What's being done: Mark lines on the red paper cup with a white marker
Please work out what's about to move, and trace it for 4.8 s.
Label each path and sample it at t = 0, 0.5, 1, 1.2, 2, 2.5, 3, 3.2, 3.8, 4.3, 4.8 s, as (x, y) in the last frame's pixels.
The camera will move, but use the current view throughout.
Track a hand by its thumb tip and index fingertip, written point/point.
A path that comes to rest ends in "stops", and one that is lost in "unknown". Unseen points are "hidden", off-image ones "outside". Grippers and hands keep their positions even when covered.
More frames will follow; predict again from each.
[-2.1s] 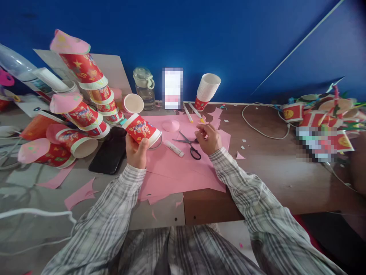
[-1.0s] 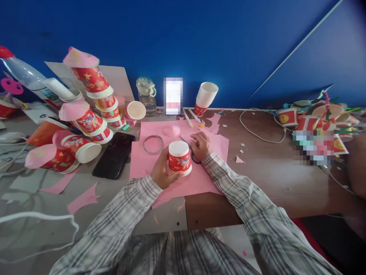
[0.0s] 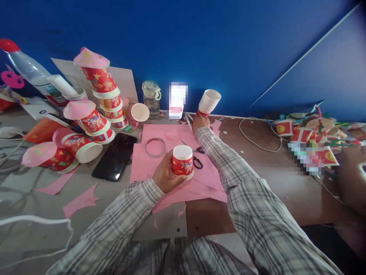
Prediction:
red patterned paper cup: (182, 161) (178, 157) (178, 154) stops
white marker with green end: (192, 118) (225, 118) (212, 158) (206, 163) (205, 168) stops
left hand: (187, 175)/(178, 151) (182, 167)/(177, 150) (180, 162)/(176, 149) (179, 162)/(175, 148) (176, 159)/(174, 148) (177, 160)/(174, 148) (179, 161)/(174, 148) (180, 161)/(174, 149) (181, 164)/(175, 150) stops
right hand: (191, 115)/(191, 112) (215, 120)/(216, 121) (205, 159)/(202, 153) (197, 166)/(195, 157) (197, 167)/(192, 160) (195, 168)/(190, 160) (194, 168)/(189, 161) (195, 168)/(190, 160) stops

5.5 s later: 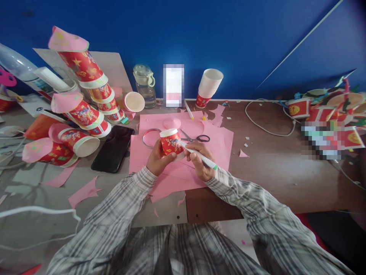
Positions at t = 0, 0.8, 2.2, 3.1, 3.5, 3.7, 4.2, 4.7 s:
white marker with green end: (201, 157) (201, 155) (200, 152) (202, 151) (200, 156) (202, 153) (202, 149) (200, 158)
left hand: (177, 153)/(170, 140) (176, 153)/(170, 140) (175, 152)/(170, 139) (175, 152)/(170, 139) (171, 150)/(168, 138) (172, 150)/(169, 138) (172, 152)/(170, 138) (169, 148)/(168, 137)
right hand: (193, 155)/(187, 147) (194, 153)/(188, 146) (198, 151)/(190, 145) (200, 148)/(192, 143) (198, 154)/(187, 151) (201, 151)/(191, 147) (201, 147)/(192, 143) (197, 156)/(187, 153)

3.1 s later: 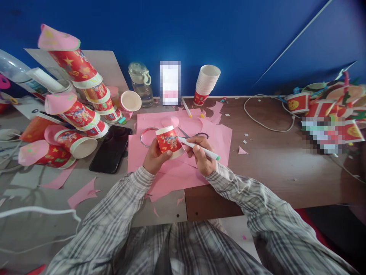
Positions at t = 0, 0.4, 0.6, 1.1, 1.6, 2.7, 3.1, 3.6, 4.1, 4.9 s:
white marker with green end: (199, 149) (197, 155) (199, 151) (199, 147) (197, 156) (200, 149) (200, 149) (200, 150) (200, 146) (201, 145)
left hand: (172, 151)/(167, 138) (168, 149)/(165, 137) (169, 149)/(166, 137) (169, 151)/(167, 137) (166, 147)/(165, 136) (169, 150)/(168, 138) stops
right hand: (197, 146)/(189, 142) (195, 153)/(185, 150) (198, 149)/(188, 145) (198, 145)/(190, 141) (195, 154)/(184, 151) (198, 147)/(189, 142) (198, 148)/(189, 142) (196, 148)/(189, 142) (200, 144)/(191, 140) (200, 143)/(191, 139)

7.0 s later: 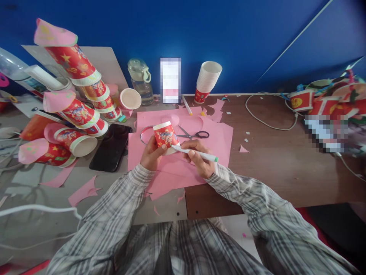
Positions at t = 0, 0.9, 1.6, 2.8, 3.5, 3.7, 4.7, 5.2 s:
white marker with green end: (196, 153) (195, 153) (198, 151) (199, 145) (197, 153) (200, 147) (190, 160) (200, 146)
right hand: (191, 151)/(183, 147) (191, 152)/(182, 148) (195, 149)/(186, 145) (196, 144)/(188, 140) (195, 152)/(184, 148) (199, 144)/(190, 140) (183, 161)/(175, 157) (197, 142)/(189, 140)

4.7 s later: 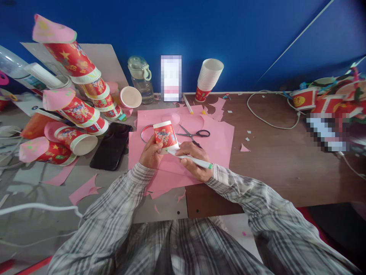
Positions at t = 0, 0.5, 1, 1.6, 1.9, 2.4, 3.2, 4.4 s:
white marker with green end: (191, 159) (201, 145) (202, 144) (197, 152) (193, 157) (201, 146) (197, 152) (204, 144)
right hand: (184, 160)/(175, 156) (198, 141)/(189, 138) (198, 141)/(190, 138) (193, 149)/(185, 146) (187, 155)/(180, 152) (198, 143)/(189, 141) (192, 148)/(184, 147) (202, 141)/(193, 138)

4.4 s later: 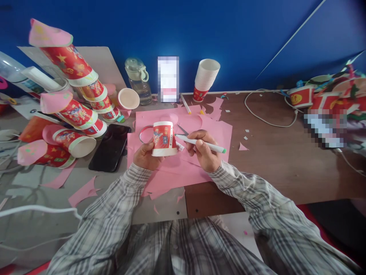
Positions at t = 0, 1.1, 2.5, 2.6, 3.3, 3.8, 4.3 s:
left hand: (155, 141)/(163, 136) (157, 145)/(162, 138) (159, 145)/(163, 137) stops

